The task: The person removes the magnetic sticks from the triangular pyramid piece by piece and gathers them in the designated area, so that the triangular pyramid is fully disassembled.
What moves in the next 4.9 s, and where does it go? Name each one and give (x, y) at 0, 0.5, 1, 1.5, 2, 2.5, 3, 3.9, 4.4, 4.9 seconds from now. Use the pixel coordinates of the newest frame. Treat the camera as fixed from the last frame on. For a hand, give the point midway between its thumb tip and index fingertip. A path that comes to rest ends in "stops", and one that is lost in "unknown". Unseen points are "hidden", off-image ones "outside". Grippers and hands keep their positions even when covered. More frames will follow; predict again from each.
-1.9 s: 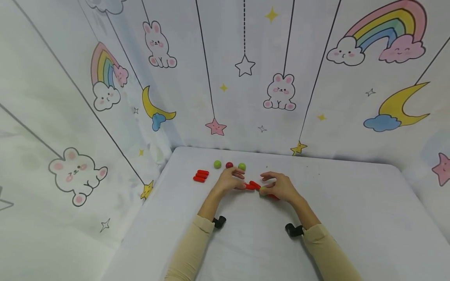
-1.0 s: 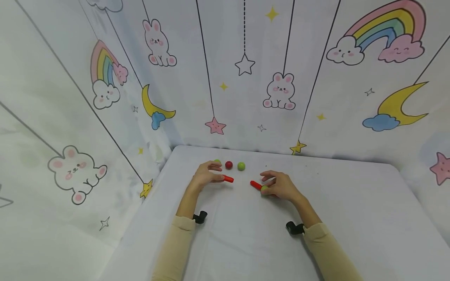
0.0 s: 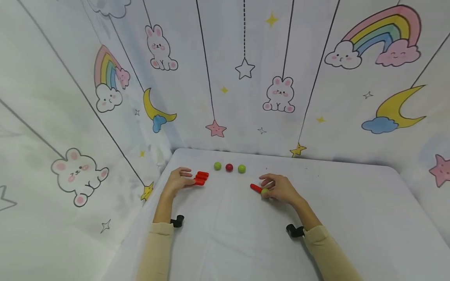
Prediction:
red magnetic stick: (256, 188) (255, 189) (255, 189) (254, 190) (253, 191) (251, 191) (249, 190) stops
left hand: (193, 176) (191, 178) (191, 175) (204, 167) (232, 173) (243, 181) (248, 183) (246, 183) (244, 183) (242, 182)

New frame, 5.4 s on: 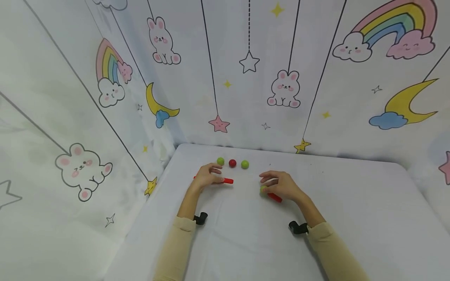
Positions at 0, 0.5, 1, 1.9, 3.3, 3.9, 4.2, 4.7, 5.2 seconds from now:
red magnetic stick: (228, 181) (215, 180) (205, 179) (198, 183) hidden (198, 183) stops
red magnetic stick: (275, 197) (272, 199) (268, 201) (262, 200) (257, 189) (256, 185) (256, 183) stops
left hand: (224, 174) (211, 173) (200, 173) (193, 176) (217, 169) (245, 175) (251, 179) stops
right hand: (263, 184) (263, 183) (264, 183) (265, 183) (268, 178) (267, 175) stops

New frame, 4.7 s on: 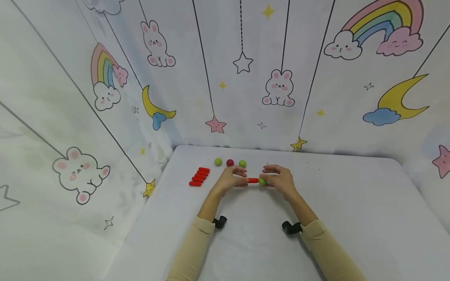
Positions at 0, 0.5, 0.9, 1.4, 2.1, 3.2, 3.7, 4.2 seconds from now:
red magnetic stick: (252, 180) (251, 181) (242, 177) (226, 176) (200, 183) (195, 188) stops
green magnetic ball: (262, 181) (260, 183) (264, 180) (266, 179) (263, 179) (254, 167) (251, 165) (250, 166)
left hand: (248, 176) (246, 175) (237, 172) (222, 170) (196, 176) (190, 181) (190, 179) (189, 176)
right hand: (264, 172) (263, 173) (267, 172) (269, 171) (265, 172) (255, 162) (252, 159) (252, 160)

